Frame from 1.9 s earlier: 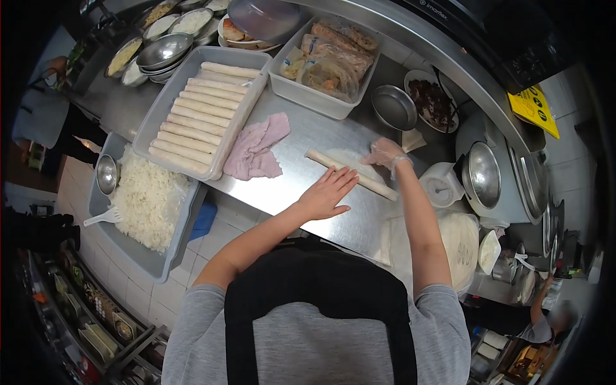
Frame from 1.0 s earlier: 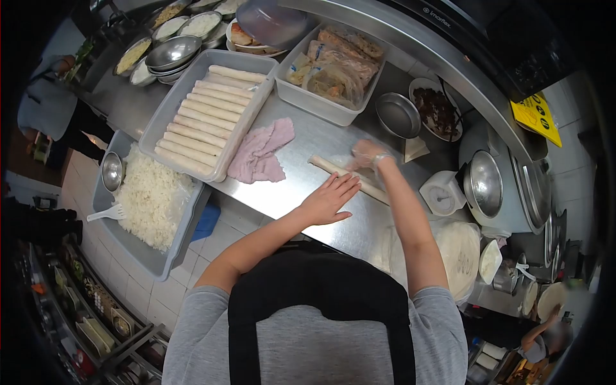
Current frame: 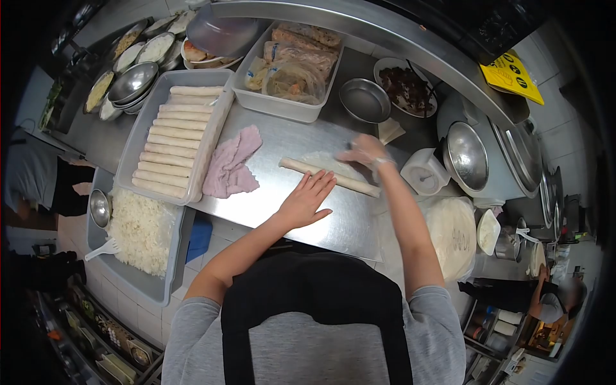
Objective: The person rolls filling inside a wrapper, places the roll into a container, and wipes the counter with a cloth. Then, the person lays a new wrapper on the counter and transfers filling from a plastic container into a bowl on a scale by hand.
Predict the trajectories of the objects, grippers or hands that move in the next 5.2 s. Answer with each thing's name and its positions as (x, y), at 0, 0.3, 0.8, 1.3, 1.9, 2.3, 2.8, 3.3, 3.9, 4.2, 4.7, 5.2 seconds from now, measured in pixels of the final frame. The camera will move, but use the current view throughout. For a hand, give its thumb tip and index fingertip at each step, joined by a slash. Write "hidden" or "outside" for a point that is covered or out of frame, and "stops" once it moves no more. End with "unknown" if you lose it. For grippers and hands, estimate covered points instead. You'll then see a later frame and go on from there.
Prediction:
long spring roll: (329, 177) (330, 176) (331, 175) (330, 175) (330, 176) (331, 176) (330, 164) (333, 154) (325, 185) (334, 164) (362, 158) (348, 177)
right hand: (340, 156)/(357, 151) (348, 164)/(363, 154) (367, 174)/(382, 167) (340, 158)/(356, 153) (366, 182)/(384, 181) (372, 178)/(386, 173) (354, 169)/(356, 166) (352, 156)/(352, 153) (364, 177)/(366, 169) (395, 182)/(400, 174) (369, 196)/(373, 179) (352, 166)/(362, 148)

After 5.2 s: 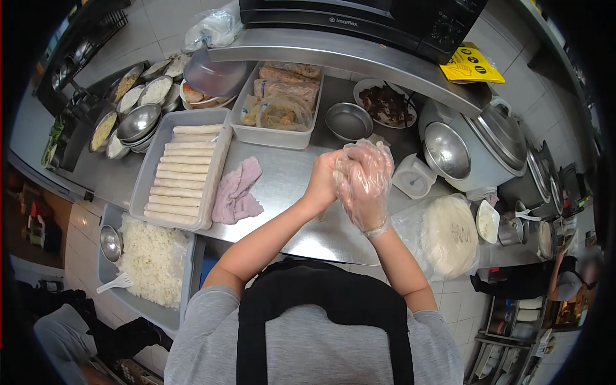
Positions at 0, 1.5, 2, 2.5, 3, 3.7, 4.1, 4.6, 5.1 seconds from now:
long spring roll: (337, 183) (335, 188) (336, 186) (344, 179) (336, 184) (335, 195) (342, 193) (335, 197) (324, 187)
left hand: (361, 169)/(358, 164) (362, 188)/(356, 186) (365, 190)/(362, 185) (365, 174)/(362, 130) (364, 193)/(347, 187) (361, 200)/(357, 194) (374, 199)/(359, 193) (362, 178)/(356, 168) (267, 198)/(313, 195)
right hand: (338, 171)/(344, 156) (349, 197)/(353, 173) (362, 187)/(356, 175) (335, 189)/(332, 181) (359, 204)/(352, 174) (353, 205)/(346, 184) (379, 198)/(357, 175) (371, 192)/(348, 161) (353, 150)/(343, 144)

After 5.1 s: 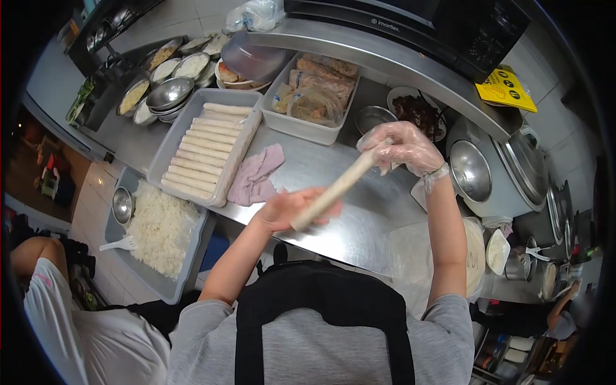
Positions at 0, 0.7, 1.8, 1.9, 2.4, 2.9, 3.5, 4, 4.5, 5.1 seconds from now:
long spring roll: (343, 184) (307, 161) (302, 160) (308, 149) (304, 157) (307, 169) (303, 171) (285, 172) (263, 157) (239, 193)
left hand: (285, 185)/(331, 190) (321, 158)/(319, 153) (331, 158)/(331, 145) (327, 145)/(324, 118) (334, 152)/(318, 156) (332, 164)/(333, 160) (341, 163)/(335, 163) (319, 171)/(322, 164) (286, 150)/(279, 137) (266, 174)/(252, 182)
right hand: (377, 151)/(369, 144) (308, 182)/(304, 161) (309, 153)/(312, 141) (319, 160)/(320, 150) (333, 164)/(340, 143) (307, 162)/(315, 151) (310, 173)/(312, 154) (293, 178)/(296, 157) (271, 162)/(267, 144) (265, 183)/(259, 179)

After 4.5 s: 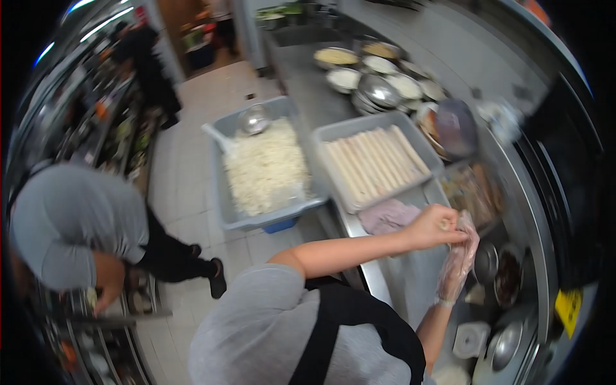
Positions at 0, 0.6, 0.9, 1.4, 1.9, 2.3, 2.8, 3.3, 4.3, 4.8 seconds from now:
long spring roll: (442, 228) (415, 237) (429, 244) (436, 247) (420, 226) (394, 169) (409, 147) (414, 151) stops
clear plastic bag of round wrappers: (449, 376) (449, 376) (449, 376) (449, 376) (449, 376) (449, 376) (449, 376) (449, 376) outside (441, 384)
left hand: (456, 238)/(457, 224) (445, 246)/(430, 240) (453, 250)/(450, 246) (457, 254)/(454, 254) (434, 199)/(440, 180) (386, 120)/(392, 123) (396, 138)/(405, 137) (396, 141)/(401, 145) (455, 375)/outside (416, 374)/(430, 383)
right hand: (454, 242)/(454, 224) (424, 243)/(417, 234) (438, 257)/(449, 240) (463, 256)/(459, 242) (414, 244)/(408, 234) (393, 201)/(400, 183) (421, 153)/(425, 151) (425, 151)/(427, 151) outside unknown

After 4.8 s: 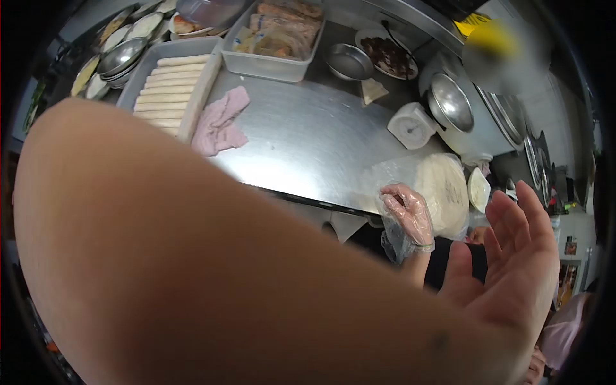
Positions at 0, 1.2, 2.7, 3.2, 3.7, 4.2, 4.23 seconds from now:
pink cloth: (221, 123) (346, 122) (361, 160) (309, 102) (360, 174) (236, 118) (235, 112)
clear plastic bag of round wrappers: (431, 195) (438, 166) (434, 179) (433, 188) (429, 169) (405, 150) (405, 150)
left hand: (368, 252)/(404, 241) (362, 135)/(363, 118) (362, 170)/(375, 158) (318, 109)/(325, 93) (366, 187)/(379, 181) (244, 126)/(252, 107) (242, 119)/(249, 101)
right hand: (515, 346)/(512, 352) (371, 171)/(370, 163) (420, 223)/(419, 213) (405, 186)/(408, 180) (434, 277)/(428, 260) (397, 286)/(382, 269) (407, 280)/(392, 261)

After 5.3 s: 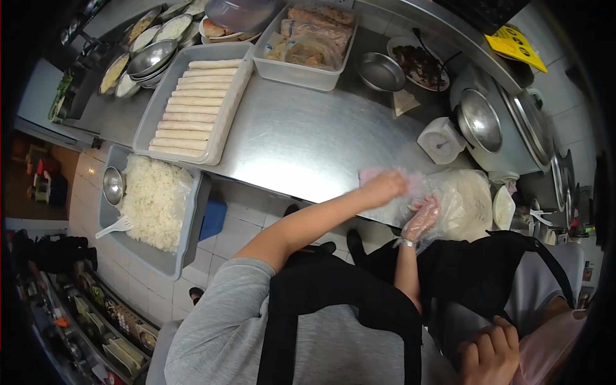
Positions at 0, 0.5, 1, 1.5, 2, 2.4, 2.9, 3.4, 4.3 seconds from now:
pink cloth: (389, 182) (264, 136) (260, 143) stops
clear plastic bag of round wrappers: (453, 205) (449, 198) (451, 190) (469, 188) (469, 176) (472, 151) (475, 164) (462, 206) (461, 209)
left hand: (393, 189)/(402, 187) (269, 148)/(275, 129) (383, 189)/(392, 180) (430, 177)/(455, 173) (431, 179)/(441, 171) (420, 174)/(425, 166) (359, 144)/(363, 136) (433, 195)/(439, 189) (455, 191)/(458, 191)
right hand: (431, 199)/(433, 192) (432, 194)/(433, 189) (424, 190)/(423, 195) (445, 233)/(448, 227) (508, 263)/(510, 257) (502, 271)/(499, 263) (476, 270)/(469, 265) (473, 202)/(474, 202) (466, 203)/(467, 204)

